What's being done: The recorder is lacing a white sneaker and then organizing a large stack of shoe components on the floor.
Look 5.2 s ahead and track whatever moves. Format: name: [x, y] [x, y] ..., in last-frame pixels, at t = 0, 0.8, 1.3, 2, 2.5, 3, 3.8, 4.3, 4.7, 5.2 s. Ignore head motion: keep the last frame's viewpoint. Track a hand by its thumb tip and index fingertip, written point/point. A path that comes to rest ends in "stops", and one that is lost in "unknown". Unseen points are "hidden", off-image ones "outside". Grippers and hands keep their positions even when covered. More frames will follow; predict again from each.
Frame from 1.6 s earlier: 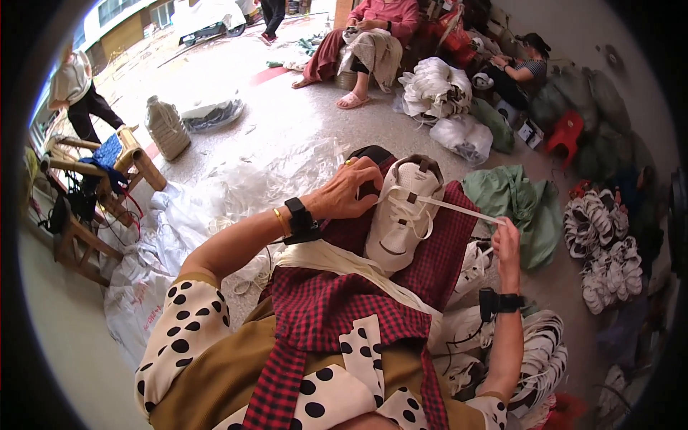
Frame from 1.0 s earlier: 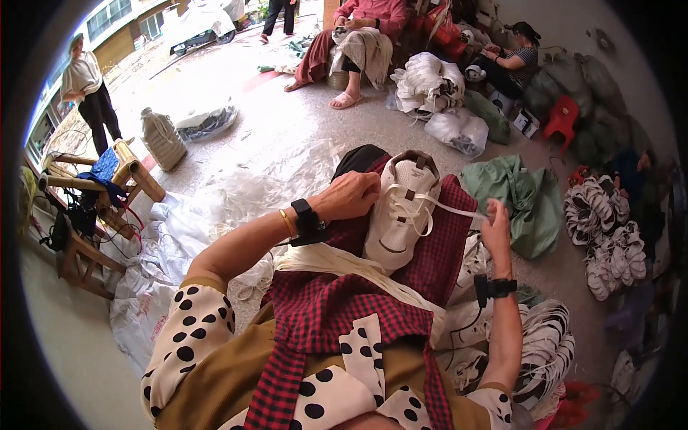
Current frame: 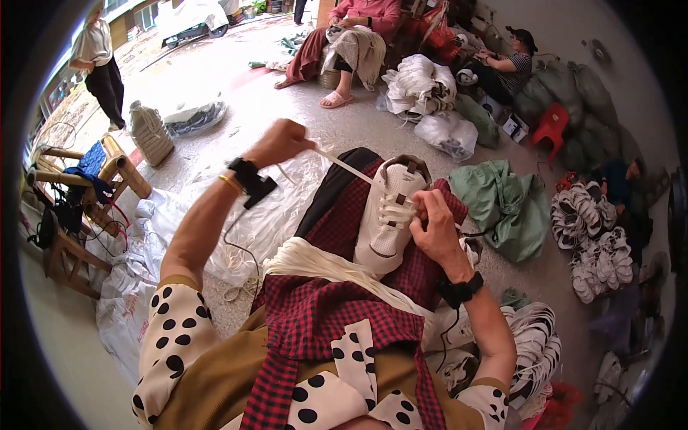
left hand: [317, 150]/[300, 152] [380, 183]/[366, 186] [376, 191]/[375, 183] [202, 159]/[203, 157] [252, 145]/[261, 135] [373, 179]/[378, 179] [363, 192]/[367, 191] [371, 187]/[373, 185] [377, 186]/[378, 185] [376, 188]/[384, 184]
right hand: [425, 215]/[422, 200] [443, 195]/[448, 213] [426, 207]/[429, 204] [554, 255]/[553, 255] [519, 232]/[517, 225] [429, 204]/[432, 205] [422, 210]/[434, 207] [421, 204]/[425, 199] [418, 203]/[426, 200] [430, 200]/[423, 189]

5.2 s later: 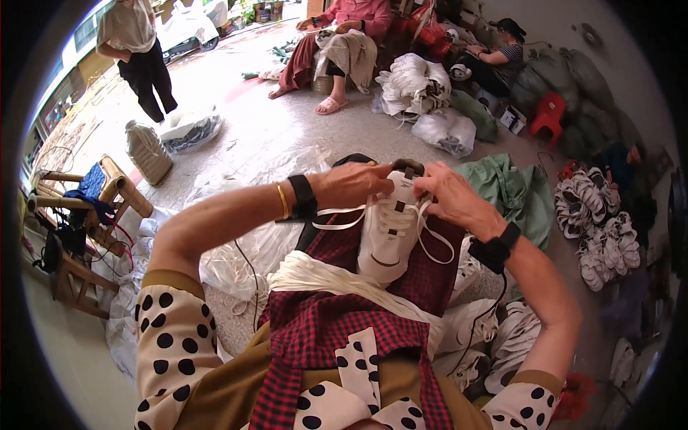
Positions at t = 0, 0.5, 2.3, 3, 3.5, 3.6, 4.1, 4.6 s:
left hand: [376, 196]/[383, 191] [381, 194]/[378, 188] [368, 127]/[371, 133] [358, 185]/[370, 170] [345, 175]/[348, 169] [332, 172]/[337, 166] [285, 167]/[289, 164] [357, 162]/[360, 159]
right hand: [431, 204]/[423, 193] [426, 199]/[421, 203] [437, 179]/[429, 182] [449, 211]/[450, 196] [438, 202]/[441, 196] [441, 206]/[444, 201] [497, 230]/[493, 228] [440, 202]/[441, 202]

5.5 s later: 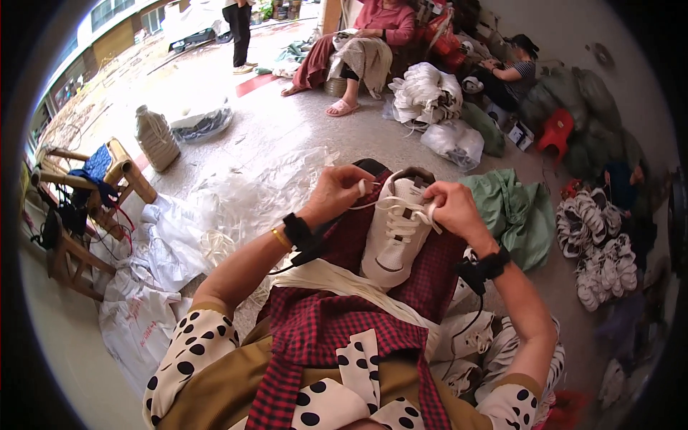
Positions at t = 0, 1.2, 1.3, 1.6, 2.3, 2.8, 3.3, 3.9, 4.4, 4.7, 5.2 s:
white sneaker upper (nested stack): [398, 228] [395, 235] [394, 235] [399, 229] [395, 239] [397, 229] [399, 229] [400, 228] [422, 215] [405, 228] [396, 232]
white shoelace: [402, 213] [399, 216] [400, 218] [407, 215] [406, 222] [400, 213] [406, 214] [405, 211] [461, 210] [425, 218] [406, 229]
left hand: [371, 184]/[371, 182] [390, 196]/[386, 195] [386, 186]/[384, 190] [374, 189]/[379, 190] [421, 203]/[425, 206] [382, 169]/[379, 168] [386, 196]/[373, 199] [364, 182]/[365, 192] [349, 201]/[352, 199] [358, 217]/[360, 221] [353, 254]/[347, 252]
right hand: [435, 206]/[431, 199] [400, 196]/[400, 191] [404, 191]/[404, 186] [468, 195]/[469, 189] [429, 216]/[433, 204] [431, 210]/[433, 201] [435, 217]/[440, 217] [442, 190]/[444, 187] [470, 179]/[461, 172] [441, 192]/[439, 189] [417, 224]/[420, 200]

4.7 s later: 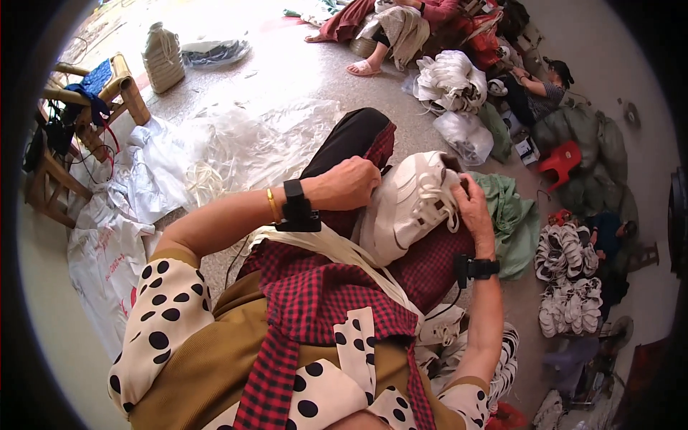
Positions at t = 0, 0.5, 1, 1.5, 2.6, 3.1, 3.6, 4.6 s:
white sneaker upper (nested stack): [411, 206] [402, 208] [460, 193] [403, 209] [487, 208] [497, 210] [487, 210] [518, 221]
white shoelace: [433, 202] [413, 207] [496, 210] [412, 227] [497, 251] [496, 252] [493, 253] [511, 259]
left hand: [369, 182]/[369, 187] [352, 219]/[345, 216] [376, 195]/[366, 191] [392, 167]/[379, 183] [345, 143]/[345, 138] [330, 70]/[333, 71] [354, 68]/[362, 61] [185, 173]/[188, 173]
right hand: [457, 181]/[455, 177] [427, 206]/[434, 183] [505, 197]/[498, 186] [428, 227]/[436, 195] [507, 250]/[511, 235] [498, 253]/[504, 243] [504, 254]/[505, 244] [522, 263]/[530, 256]

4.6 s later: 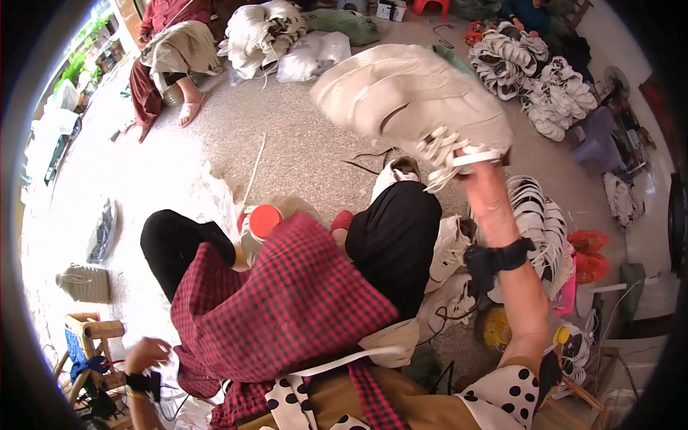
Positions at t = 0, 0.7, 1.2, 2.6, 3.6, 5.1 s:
white sneaker upper (nested stack): [414, 107] [411, 155] [403, 178] [401, 192] [395, 172] [421, 167]
white shoelace: [446, 154] [430, 165] [410, 195] [401, 189] hidden [406, 180]
large plastic jug with red cap: [274, 228] [274, 228] [289, 233] [263, 237] [228, 240] hidden
left hand: [164, 356]/[166, 353] [239, 148]/[247, 150] [297, 245]/[318, 219] [254, 237]/[252, 215] [241, 216]/[240, 218] [414, 160]/[416, 144]
right hand: [462, 149]/[467, 127] [429, 157]/[433, 152] [406, 185]/[409, 175] [405, 180]/[406, 167] [413, 183]/[413, 169] [422, 167]/[425, 157]

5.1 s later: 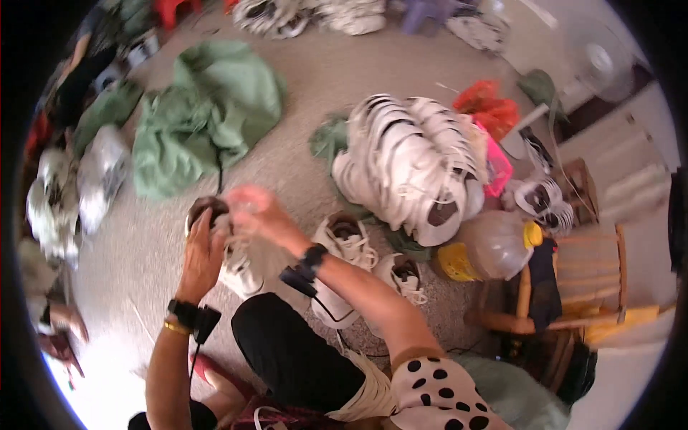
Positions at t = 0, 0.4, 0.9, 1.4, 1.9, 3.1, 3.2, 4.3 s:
white sneaker upper (nested stack): [228, 249] [235, 254] [219, 324] [221, 331] [226, 328] [214, 337] stops
white shoelace: [237, 258] [244, 243] hidden hidden hidden hidden hidden hidden
short stack of white sneaker uppers: [342, 263] [342, 263] [342, 263] [342, 263] [342, 263] [202, 231] [193, 236] [207, 256]
left hand: [222, 232]/[211, 207] [223, 241]/[205, 221] [168, 323]/[179, 323] [184, 333]/[182, 330] [205, 299]/[202, 287] [146, 252]/[168, 237] [130, 256]/[151, 237] [162, 293]/[162, 296]
right hand: [239, 222]/[234, 206] [291, 241]/[294, 246] [265, 309]/[274, 291] [272, 308]/[278, 302] [301, 328]/[295, 318] [255, 262]/[247, 245] [245, 266]/[234, 247] [261, 263]/[258, 266]

